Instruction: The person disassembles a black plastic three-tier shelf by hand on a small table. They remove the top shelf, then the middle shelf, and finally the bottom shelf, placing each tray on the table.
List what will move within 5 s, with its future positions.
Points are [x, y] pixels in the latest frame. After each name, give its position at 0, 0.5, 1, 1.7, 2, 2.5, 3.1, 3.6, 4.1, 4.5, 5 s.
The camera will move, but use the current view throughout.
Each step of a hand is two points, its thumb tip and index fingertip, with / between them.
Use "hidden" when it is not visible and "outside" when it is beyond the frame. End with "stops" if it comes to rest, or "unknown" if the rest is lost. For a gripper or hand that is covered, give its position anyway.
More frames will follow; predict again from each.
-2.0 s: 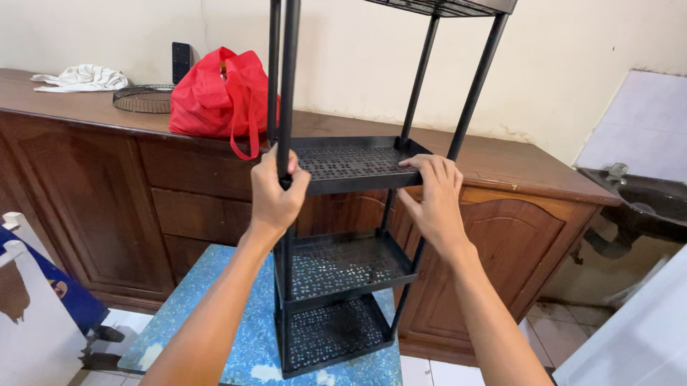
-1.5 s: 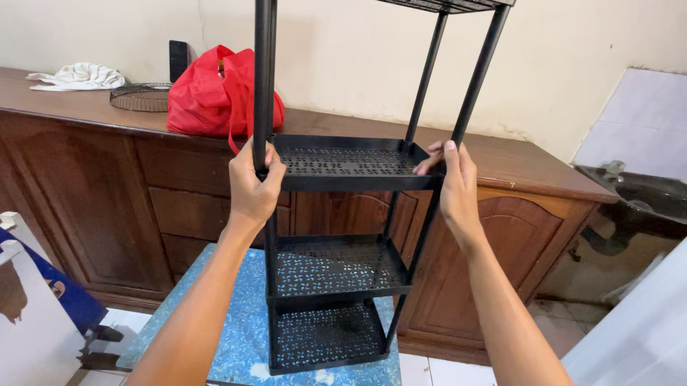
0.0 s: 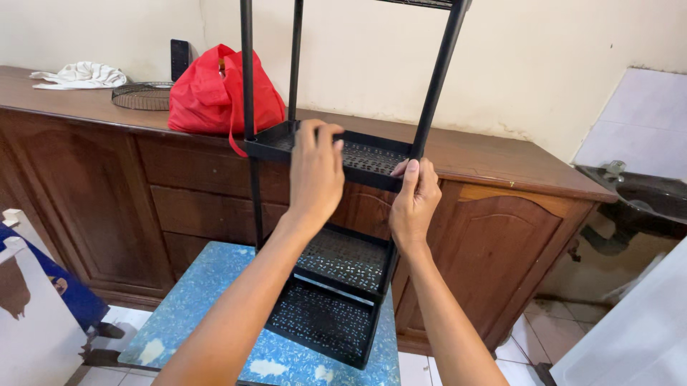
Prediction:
black plastic two-tier shelf section: [346, 48] [345, 61] [347, 62] [344, 57] [331, 58] [338, 59] [341, 66] [344, 63] [338, 68] [337, 69] [339, 74]
left hand: [340, 140]/[337, 129] [437, 100]/[437, 122] [435, 105]/[447, 119] [424, 149]/[428, 140] [448, 74]/[439, 113] [453, 72]/[448, 108] [440, 84]/[432, 124] [451, 84]/[447, 117] [440, 94]/[434, 130] [442, 93]/[439, 122] [421, 144]/[435, 131]
right hand: [414, 160]/[401, 173] [409, 177]/[402, 165] [412, 176]/[403, 164] [404, 180]/[410, 154] [397, 188]/[397, 171] [399, 189]/[412, 155] [398, 191]/[404, 164] [401, 191]/[405, 167] [401, 190]/[402, 165] [404, 189]/[404, 166] [401, 184]/[400, 172]

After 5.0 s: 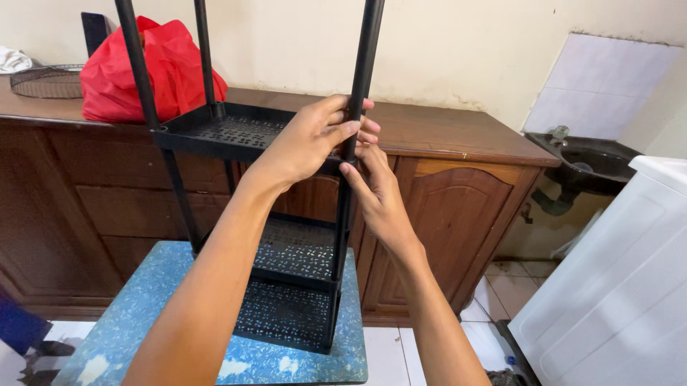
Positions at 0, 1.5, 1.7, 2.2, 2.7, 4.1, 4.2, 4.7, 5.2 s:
black plastic three-tier shelf section: [279, 247] [274, 247] [274, 245] [296, 240] [282, 251] [291, 251] stops
black plastic two-tier shelf section: [258, 45] [251, 42] [249, 43] [289, 40] [278, 34] [305, 46] stops
left hand: [359, 122]/[374, 108] [361, 98]/[364, 93] [361, 62]/[370, 63] [333, 44]/[350, 75] [234, 33]/[287, 71] [245, 66]/[265, 101] [247, 69]/[266, 104] [250, 140]/[269, 129] [254, 135]/[259, 130]
right hand: [343, 167]/[342, 154] [338, 170]/[342, 152] [339, 171]/[340, 154] [328, 176]/[335, 153] [371, 119]/[344, 127] [365, 127]/[364, 163] [365, 128]/[365, 165] [381, 132]/[364, 162] [378, 133]/[364, 164]

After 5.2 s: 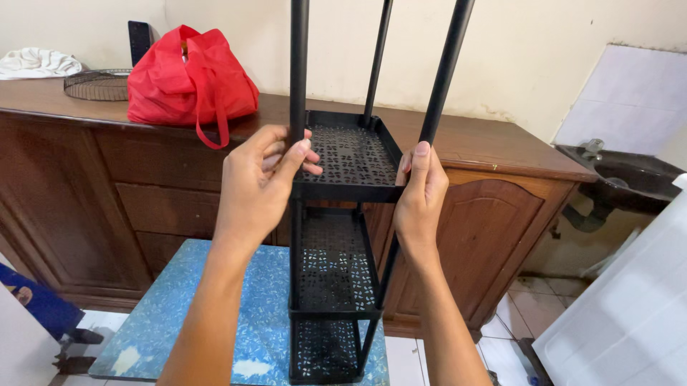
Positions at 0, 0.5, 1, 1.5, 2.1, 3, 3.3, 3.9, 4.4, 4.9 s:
black plastic three-tier shelf section: [335, 257] [335, 258] [336, 258] [332, 258] [334, 259] [339, 261] [341, 260] [343, 259] [350, 263] [348, 263]
black plastic two-tier shelf section: [361, 56] [359, 55] [371, 51] [371, 49] [372, 56] [358, 53] [358, 53] [359, 54] [364, 47] [357, 41]
left hand: [304, 143]/[308, 138] [283, 64]/[300, 110] [300, 52]/[311, 97] [307, 88]/[317, 125] [315, 100]/[317, 123] [453, 79]/[418, 56] [462, 29]/[469, 78] [473, 23]/[470, 77] [482, 34]/[472, 82] [477, 31]/[464, 82]
right hand: [426, 146]/[408, 176] [424, 147]/[406, 176] [426, 147]/[409, 177] [430, 139]/[403, 151] [437, 95]/[431, 140] [403, 163]/[397, 140] [417, 154]/[393, 159] [409, 167]/[398, 159] [379, 174]/[403, 153] [404, 170]/[407, 152]

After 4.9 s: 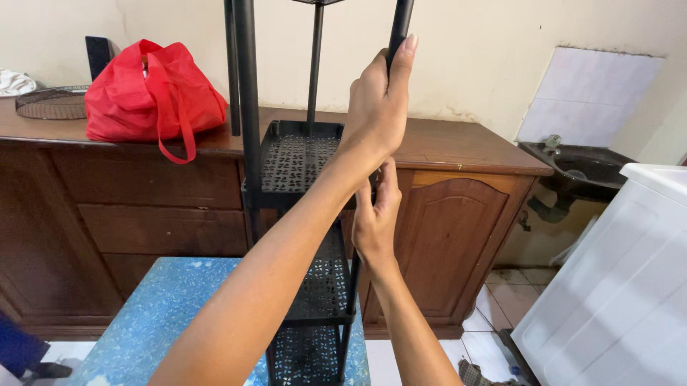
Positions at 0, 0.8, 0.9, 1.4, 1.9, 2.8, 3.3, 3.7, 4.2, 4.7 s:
black plastic three-tier shelf section: [311, 268] [316, 267] [314, 267] [317, 260] [289, 263] [305, 265] stops
black plastic two-tier shelf section: [303, 56] [329, 53] [328, 53] [321, 51] [280, 38] outside [327, 7] [313, 16] [299, 20] [305, 27]
left hand: [410, 44]/[406, 91] [389, 36]/[383, 93] [389, 36]/[385, 93] [357, 45]/[351, 56] [228, 25]/[241, 81] [230, 34]/[246, 72] [226, 45]/[252, 94] [225, 36]/[246, 81] [245, 43]/[260, 80] [234, 43]/[248, 86]
right hand: [359, 175]/[362, 157] [346, 173]/[347, 158] [346, 172]/[348, 157] [290, 164]/[304, 158] [365, 122]/[397, 99] [417, 103]/[405, 123] [287, 155]/[285, 136] [238, 173]/[228, 161] [247, 177]/[243, 165] [243, 184]/[237, 169]

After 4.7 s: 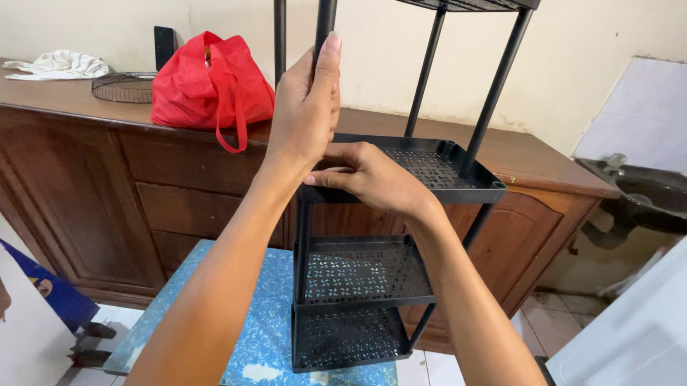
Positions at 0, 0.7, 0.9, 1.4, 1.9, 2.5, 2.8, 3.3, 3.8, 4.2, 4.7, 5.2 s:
black plastic two-tier shelf section: [399, 27] [434, 22] [432, 23] [432, 28] [429, 24] [428, 20] [422, 32] [418, 38] [405, 41] [403, 37] [408, 34] [408, 26]
left hand: [328, 42]/[332, 84] [315, 22]/[322, 79] [313, 26]/[322, 79] [296, 7]/[312, 76] [320, 99]/[322, 120] [296, 83]/[305, 125] [315, 87]/[312, 115] [298, 62]/[302, 107] [306, 75]/[300, 106] [292, 68]/[292, 115] [293, 52]/[296, 98] [296, 58]/[301, 104]
right hand: [313, 181]/[305, 165] [309, 178]/[309, 162] [418, 128]/[421, 118] [500, 110]/[493, 135] [500, 112]/[488, 150] [492, 120]/[483, 142] [487, 116]/[483, 139] [482, 118]/[482, 139] [482, 119]/[480, 134] [476, 119]/[474, 135] [476, 119]/[472, 138] [496, 108]/[483, 119]

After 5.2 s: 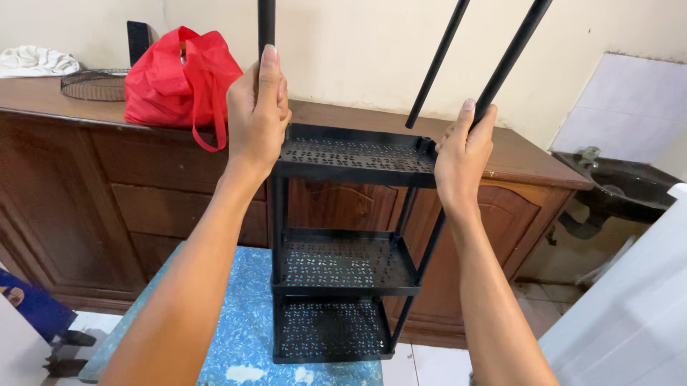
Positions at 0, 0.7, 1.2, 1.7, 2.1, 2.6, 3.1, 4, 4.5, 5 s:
black plastic two-tier shelf section: [381, 21] outside outside outside [63, 92] [90, 146] [96, 159] [165, 218] [159, 207] [149, 207]
left hand: [267, 54]/[275, 101] outside outside outside outside outside [169, 223]/[156, 229] [112, 255]/[88, 237] [99, 237]/[77, 220] [97, 243]/[70, 216]
right hand: [470, 104]/[459, 114] [398, 18]/[370, 25] [298, 3]/outside [218, 34]/[215, 41] [235, 98]/[240, 80] [235, 118]/[240, 107] [140, 143]/[111, 121] [205, 210]/[199, 217] [176, 206]/[173, 210] [161, 223]/[168, 188]

